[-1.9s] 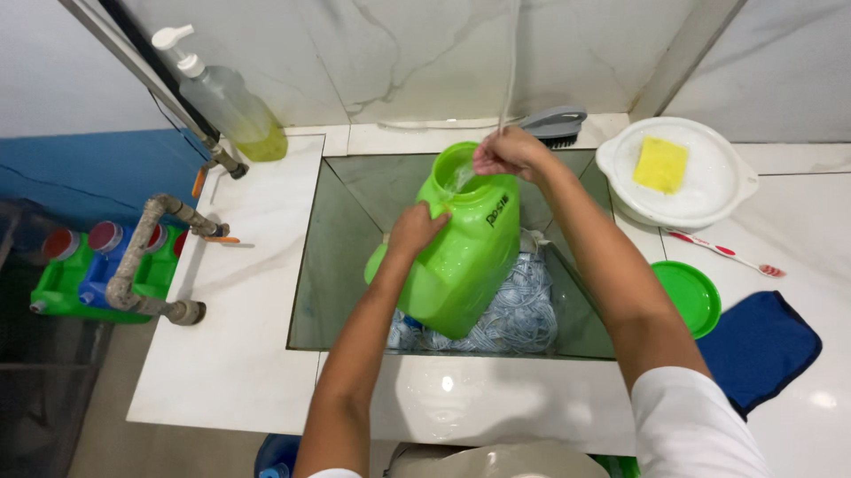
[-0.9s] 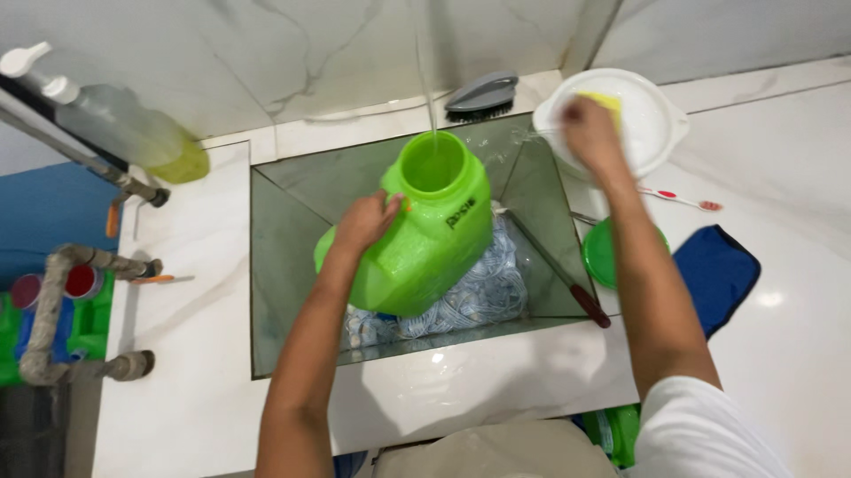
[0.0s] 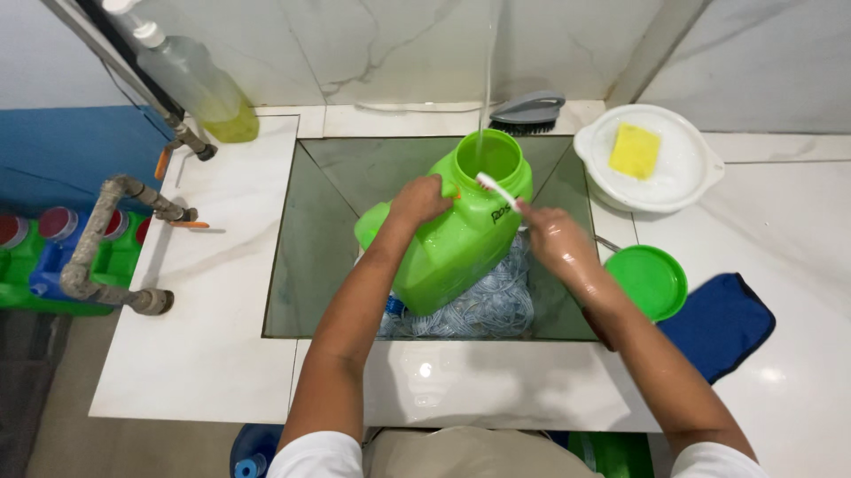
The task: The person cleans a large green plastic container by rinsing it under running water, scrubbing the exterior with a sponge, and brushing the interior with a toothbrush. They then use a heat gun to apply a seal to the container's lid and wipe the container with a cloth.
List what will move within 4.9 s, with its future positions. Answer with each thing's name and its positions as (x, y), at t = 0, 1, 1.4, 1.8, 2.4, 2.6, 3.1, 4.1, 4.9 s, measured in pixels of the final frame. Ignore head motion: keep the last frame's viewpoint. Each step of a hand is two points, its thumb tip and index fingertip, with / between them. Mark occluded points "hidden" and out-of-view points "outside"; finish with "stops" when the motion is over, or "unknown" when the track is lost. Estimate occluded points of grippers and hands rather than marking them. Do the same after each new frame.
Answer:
red and white toothbrush: (505, 195) (489, 198) (654, 230) (698, 244) (698, 244) (696, 245) (466, 234) (466, 227) (665, 246)
left hand: (448, 202)/(436, 193) (464, 205)/(456, 196) (431, 203)/(422, 191) (430, 180)/(428, 190) (439, 201)/(418, 194) (450, 189)/(431, 187) (467, 182)/(445, 185) (464, 187)/(443, 192) (453, 179)/(442, 186)
right hand: (537, 228)/(523, 198) (502, 220)/(498, 202) (682, 248)/(666, 228) (523, 151)/(516, 154) (697, 235)/(701, 222) (692, 249)/(698, 239) (491, 253)/(477, 223) (478, 247)/(469, 222) (511, 215)/(513, 176)

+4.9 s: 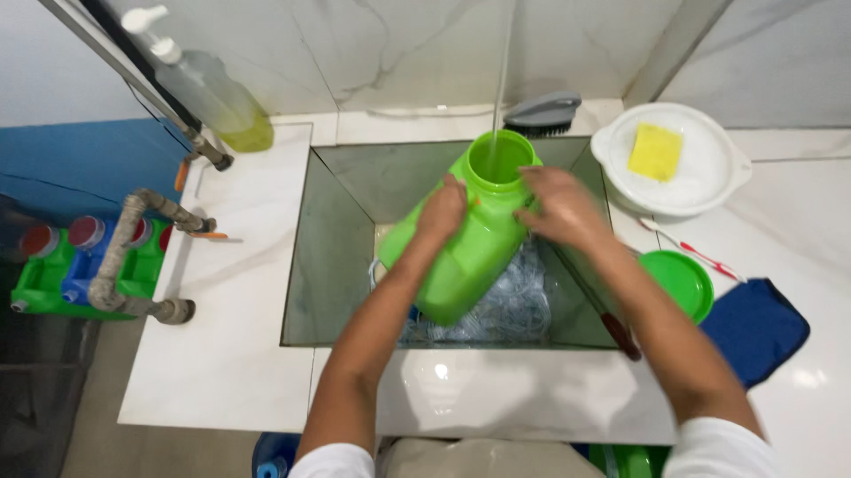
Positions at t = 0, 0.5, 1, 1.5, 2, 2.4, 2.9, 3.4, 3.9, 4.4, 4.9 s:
large lime-green plastic container: (468, 236) (427, 217) (356, 194) (377, 178) (462, 138) (426, 218) (454, 237) (457, 237) (449, 247) (442, 254) (434, 257)
red and white toothbrush: (690, 248) (690, 248) (690, 248) (690, 248) (690, 248) (690, 248) (690, 248) (704, 238) hidden hidden hidden
left hand: (467, 181)/(456, 188) (328, 243)/(341, 249) (195, 258)/(235, 251) (147, 179)/(189, 170) (491, 1)/outside (409, 146)/(388, 103) (431, 211)/(425, 190) (424, 206)/(418, 187) (415, 221)/(408, 204) (390, 216)/(402, 199) (371, 217)/(386, 196)
right hand: (527, 217)/(529, 177) (436, 144)/(440, 99) (435, 70)/(467, 46) (502, 151)/(494, 150) (476, 180)/(459, 171) (508, 160)/(516, 138) (697, 236)/(699, 227) (727, 249)/(723, 239) (495, 187)/(496, 181) (430, 219)/(433, 205) (403, 222)/(402, 216)

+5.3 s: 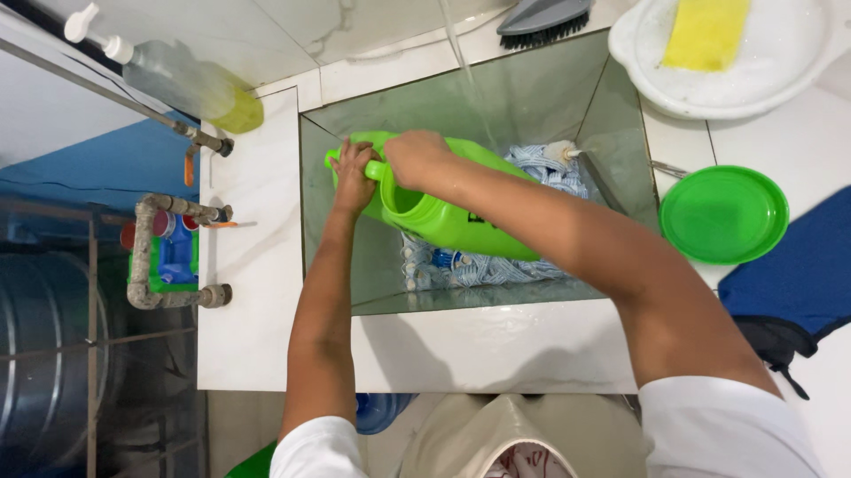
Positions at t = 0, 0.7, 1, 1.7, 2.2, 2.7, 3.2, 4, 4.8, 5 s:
large lime-green plastic container: (445, 202) (444, 202) (457, 189) (473, 179) (485, 174) (490, 164) (494, 171) (489, 188) (505, 191) (505, 185)
red and white toothbrush: hidden hidden hidden (475, 131) (738, 67) (830, 141) (788, 153) stops
left hand: (381, 162)/(384, 149) (378, 169)/(386, 145) (393, 151)/(403, 128) (421, 133)/(428, 108) (460, 147)/(444, 132) (460, 96)/(466, 95) (487, 96)/(497, 109) (511, 185)/(493, 184) (517, 299)/(500, 302) (527, 311)/(506, 292)
right hand: (404, 163)/(403, 161) (407, 154)/(405, 151) (439, 140)/(443, 129) (507, 120)/(514, 109) (780, 64)/(804, 58) (847, 102)/outside (479, 20)/(471, 35) (555, 130)/(561, 130) (484, 194)/(475, 179) (489, 194)/(480, 176)

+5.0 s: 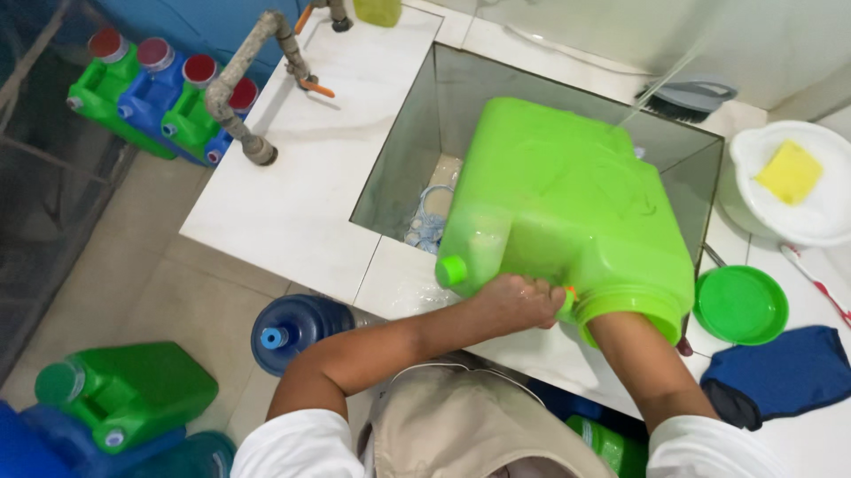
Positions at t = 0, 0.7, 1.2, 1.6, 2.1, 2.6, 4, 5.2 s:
large lime-green plastic container: (565, 215) (559, 206) (622, 64) (640, 130) (681, 150) (690, 166) (638, 125) (570, 188)
orange valve handle: (319, 89) (319, 89) (319, 89) (316, 86) (287, 53) (287, 58) hidden (332, 99)
left hand: (549, 320)/(544, 297) (576, 158)/(570, 167) (313, 87)/(309, 83) (324, 58)/(325, 59) (290, 39)/(280, 29) (299, 60)/(275, 32) (352, 77)/(339, 74) (563, 142)/(584, 111)
right hand: (530, 216)/(527, 199) (569, 176)/(588, 130) (774, 10)/outside (592, 159)/(579, 157) (577, 174)/(568, 169) (573, 183)/(568, 175) (571, 170)/(574, 152) (613, 154)/(624, 124)

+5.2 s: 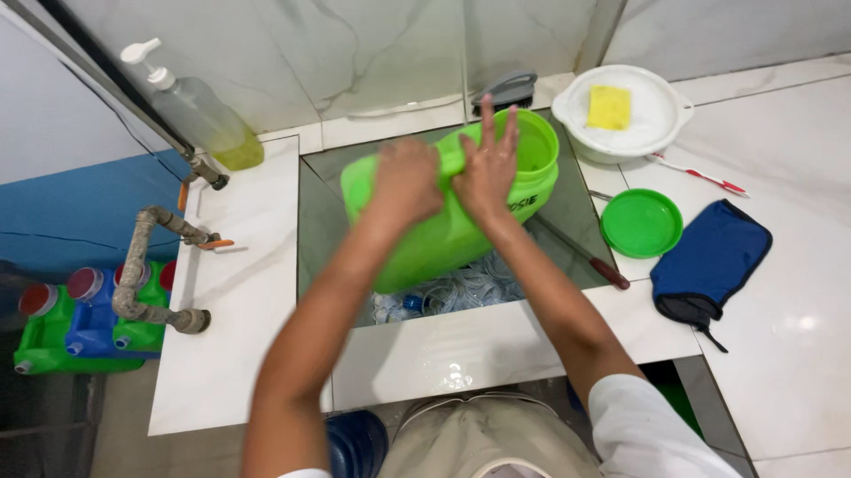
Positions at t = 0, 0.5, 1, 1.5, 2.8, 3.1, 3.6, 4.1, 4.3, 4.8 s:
large lime-green plastic container: (449, 206) (387, 216) (324, 181) (329, 194) hidden outside outside outside stops
round green lid: (641, 222) (647, 219) (460, 128) (456, 115) outside outside outside outside outside outside
left hand: (422, 175)/(421, 146) (364, 205)/(354, 197) (295, 147)/(273, 153) (322, 165)/(305, 177) unknown
right hand: (472, 162)/(464, 137) (592, 218)/(621, 214) (471, 174)/(461, 161) (457, 145)/(449, 127) outside outside outside outside outside outside

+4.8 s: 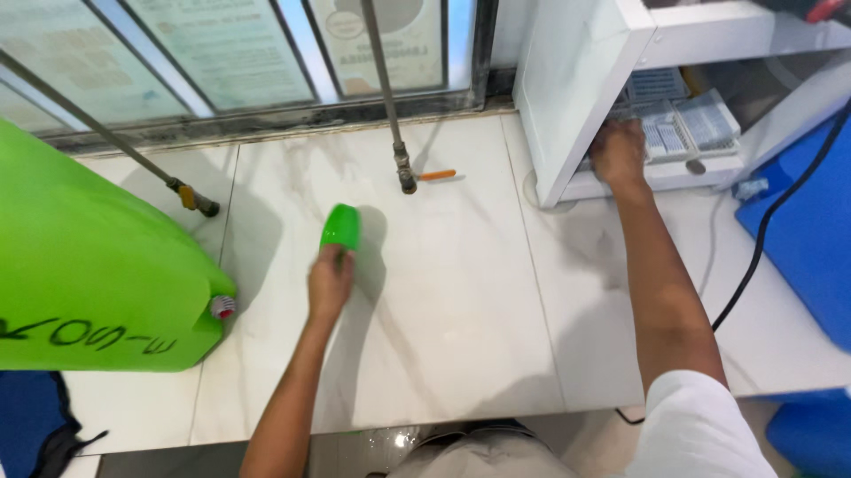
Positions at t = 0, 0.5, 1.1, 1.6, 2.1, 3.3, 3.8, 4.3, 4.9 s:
round green lid: (340, 230) (415, 239) (502, 258) (462, 241) (448, 228) (476, 218) (473, 213) (447, 187) (394, 166)
printed plastic seal band: hidden hidden (581, 191) (480, 238) (454, 221) (469, 212) (465, 208) (453, 184) (400, 161)
red and black heat gun: (827, 11) (827, 11) hidden hidden hidden hidden hidden outside (734, 39)
left hand: (347, 256)/(347, 255) (391, 239)/(400, 235) (484, 230)/(497, 235) (445, 207)/(472, 217) (442, 209)/(451, 212) (456, 213)/(470, 211) (454, 208)/(467, 208) (441, 168)/(448, 173) (388, 149)/(398, 144)
right hand: (594, 141)/(591, 127) (620, 75)/(626, 61) (603, 180)/(604, 167) (494, 237)/(485, 228) (478, 236)/(469, 221) (492, 207)/(487, 179) (493, 204)/(489, 174) outside (688, 25)/outside

